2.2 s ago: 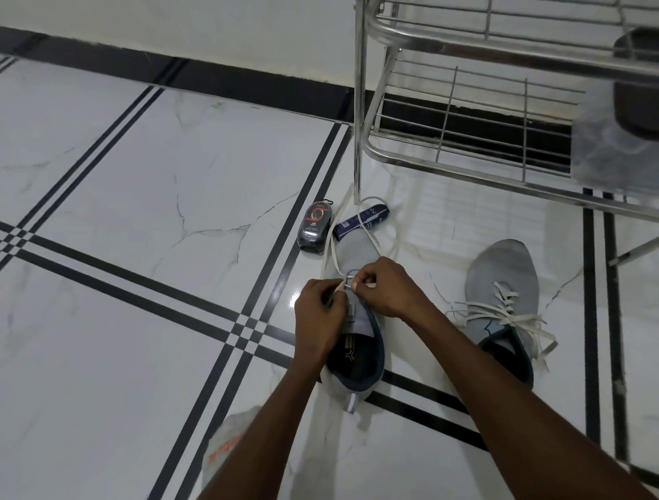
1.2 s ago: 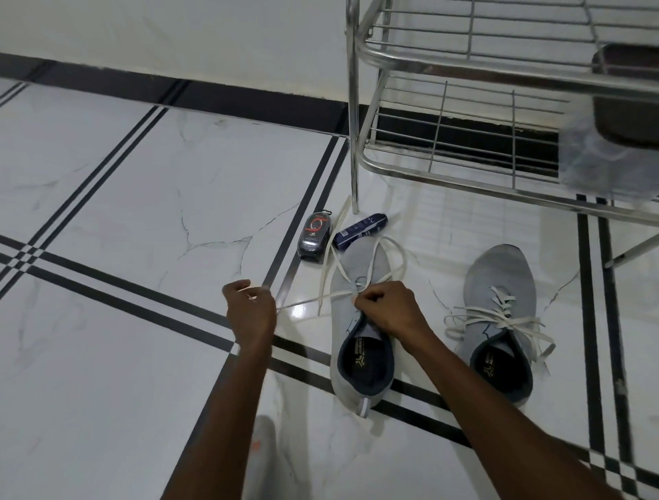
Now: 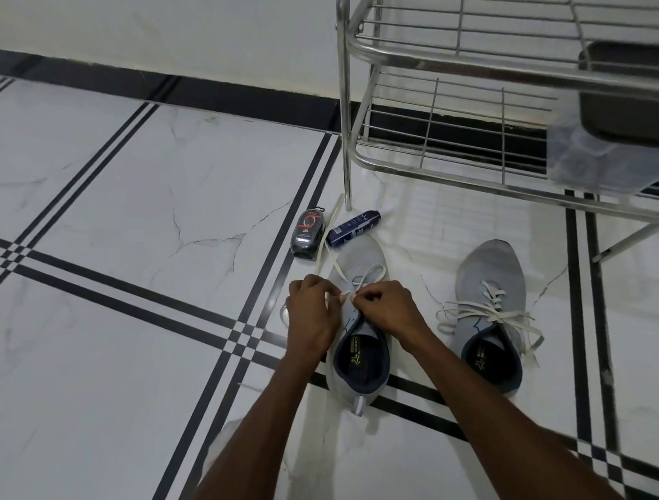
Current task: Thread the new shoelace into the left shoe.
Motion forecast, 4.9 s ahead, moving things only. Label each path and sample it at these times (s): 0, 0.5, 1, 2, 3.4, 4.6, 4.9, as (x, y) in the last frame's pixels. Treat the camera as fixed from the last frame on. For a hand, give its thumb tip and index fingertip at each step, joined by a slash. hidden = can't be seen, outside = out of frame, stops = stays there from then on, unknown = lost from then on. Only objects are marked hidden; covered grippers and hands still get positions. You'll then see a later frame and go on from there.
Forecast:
white shoelace: (347, 283) (340, 296) (342, 290) (316, 264) (345, 275) (355, 271) (349, 276)
left hand: (341, 292)/(342, 293) (318, 287)/(321, 286) (338, 291)/(329, 293) (271, 264)/(272, 292) (333, 267)/(333, 267) (360, 277)/(348, 278) (365, 291)/(363, 311)
right hand: (355, 296)/(351, 298) (357, 304)/(351, 309) (354, 301)/(354, 305) (351, 247)/(341, 237) (358, 302)/(367, 290) (377, 282)/(374, 285) (397, 268)/(390, 270)

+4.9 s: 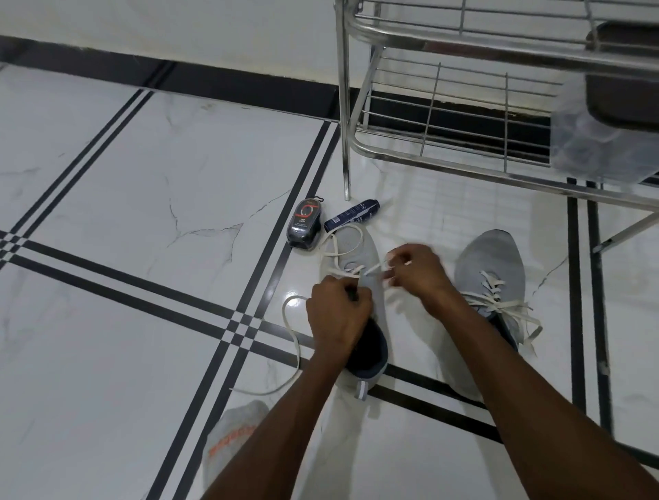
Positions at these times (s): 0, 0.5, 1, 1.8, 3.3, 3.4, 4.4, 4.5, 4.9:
white shoelace: (350, 266) (358, 267) (359, 270) (366, 276) (354, 257) (365, 254) (341, 261) (339, 261) (344, 265)
left hand: (366, 281)/(364, 301) (361, 284)/(362, 299) (359, 285)/(360, 296) (366, 282)/(358, 282) (344, 234)/(343, 225) (368, 254)/(370, 231) (358, 298)/(343, 287) (352, 296)/(342, 291) (341, 282)/(350, 281)
right hand: (399, 258)/(391, 260) (409, 250)/(403, 254) (412, 255)/(407, 263) (381, 275)/(383, 282) (388, 239)/(390, 243) (390, 240)/(391, 244) (356, 275)/(355, 276) (354, 281)/(354, 281) (353, 281)/(355, 288)

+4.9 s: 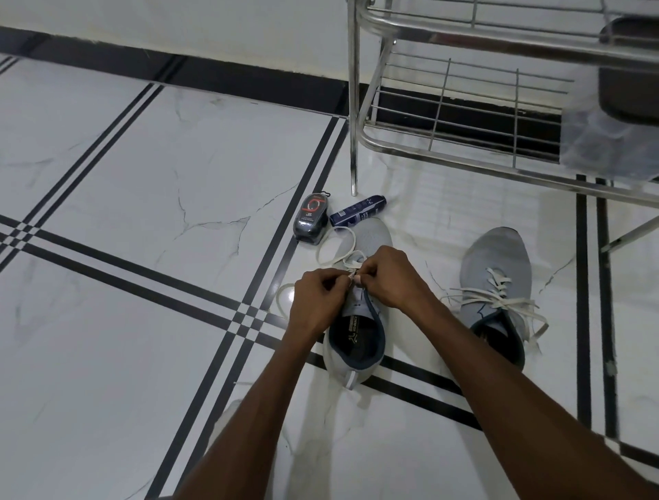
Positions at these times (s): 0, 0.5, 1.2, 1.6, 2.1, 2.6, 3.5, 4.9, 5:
grey sneaker: (357, 302) (361, 303) (366, 304) (363, 300) (367, 300) (370, 299) stops
white shoelace: (348, 260) (349, 262) (349, 266) (358, 263) (361, 268) (353, 275) (303, 267) (309, 265) (310, 265)
left hand: (344, 276)/(354, 275) (341, 277)/(342, 276) (333, 267)/(335, 270) (353, 277)/(350, 270) (356, 275)/(354, 266) (333, 257)/(337, 266) (296, 237)/(298, 271) (313, 251)/(303, 261) (308, 247)/(302, 259)
right hand: (356, 276)/(358, 283) (344, 275)/(364, 290) (365, 280)/(365, 286) (359, 278)/(361, 284) (364, 278)/(365, 284) (371, 277)/(370, 282) (317, 271)/(314, 276) (322, 267)/(320, 274) (321, 267)/(318, 272)

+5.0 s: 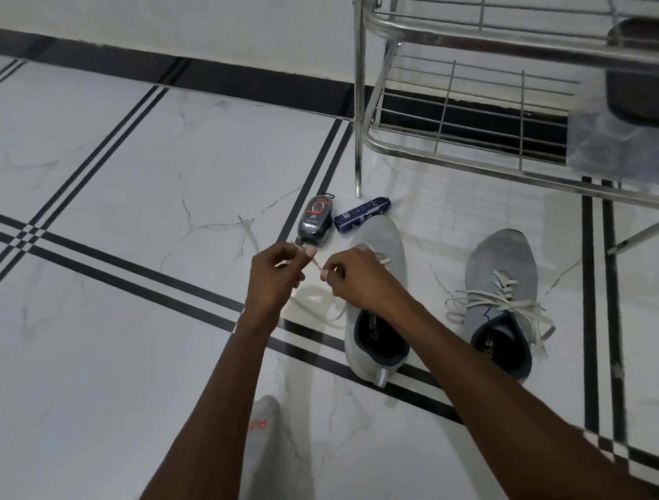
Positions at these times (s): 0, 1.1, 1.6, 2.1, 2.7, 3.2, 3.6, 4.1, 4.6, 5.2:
grey sneaker: (377, 303) (379, 299) (380, 300) (378, 298) (373, 292) (365, 288) stops
white shoelace: (315, 266) (383, 268) (386, 269) (375, 263) (379, 263) (371, 259) (372, 259) (374, 262) (397, 234) (369, 242)
left hand: (313, 248)/(307, 260) (385, 273)/(383, 270) (392, 273)/(385, 271) (403, 272)/(387, 287) (390, 277)/(378, 282) (379, 273)/(370, 275) (381, 272)/(371, 273) (388, 272)/(365, 243) (396, 247)/(395, 231) (349, 222)/(346, 215)
right hand: (326, 269)/(323, 273) (400, 281)/(395, 277) (403, 281)/(396, 278) (397, 276)/(394, 277) (403, 263)/(402, 273) (407, 264)/(404, 274) (384, 270)/(383, 269) (399, 258)/(399, 262) (403, 230)/(404, 238) (401, 237)/(400, 242)

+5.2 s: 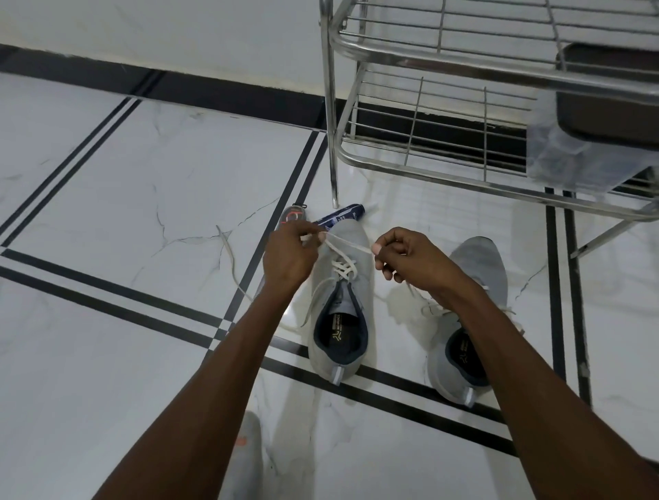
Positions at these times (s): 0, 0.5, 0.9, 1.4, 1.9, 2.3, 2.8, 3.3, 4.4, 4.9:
white shoelace: (345, 254) (344, 258) (336, 260) (329, 264) (331, 264) (338, 265) (338, 266) (347, 268) (337, 275) (294, 267)
left hand: (325, 234)/(322, 227) (332, 242)/(329, 246) (344, 285)/(331, 276) (321, 286)/(324, 279) (316, 276)/(327, 281) (317, 281)/(321, 281) (322, 282)/(322, 280) (330, 280)/(329, 271) (319, 291)/(314, 291) (278, 252)/(284, 275)
right hand: (375, 248)/(375, 253) (356, 258)/(356, 261) (348, 265)/(345, 269) (340, 289)/(340, 294) (337, 284)/(335, 285) (329, 282)/(339, 301) (331, 288)/(334, 300) (335, 284)/(338, 296) (337, 289)/(336, 298) (303, 266)/(299, 251)

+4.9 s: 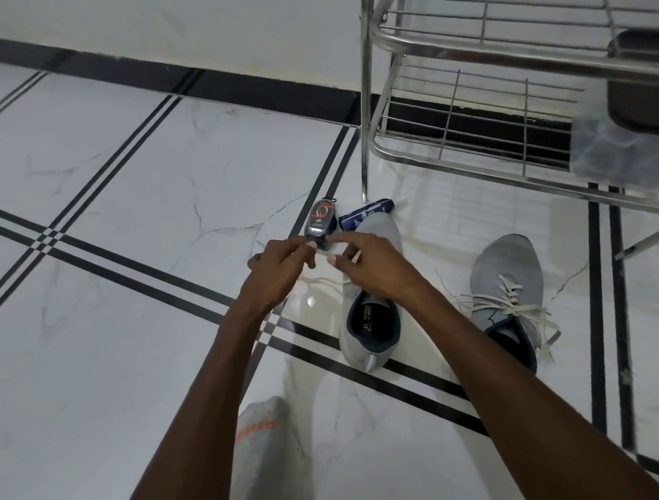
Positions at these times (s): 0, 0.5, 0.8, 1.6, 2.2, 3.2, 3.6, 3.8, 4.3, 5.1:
white shoelace: (322, 256) (310, 272) (322, 261) (338, 255) (374, 266) (372, 262) (379, 266) (375, 263) (373, 260) (373, 269)
left hand: (308, 240)/(312, 264) (305, 252)/(308, 272) (294, 255)/(298, 274) (279, 218)/(279, 219) (373, 277)/(373, 275) (377, 274)/(360, 260) (381, 279)/(375, 297) (391, 277)/(382, 295) (389, 276)/(382, 291) (384, 282)/(378, 297)
right hand: (331, 255)/(327, 241) (319, 269)/(311, 261) (348, 245)/(350, 212) (374, 255)/(373, 246) (393, 281)/(389, 288) (391, 275)/(388, 277) (465, 249)/(461, 243) (386, 281)/(386, 278) (387, 280)/(388, 270) (400, 289)/(402, 295)

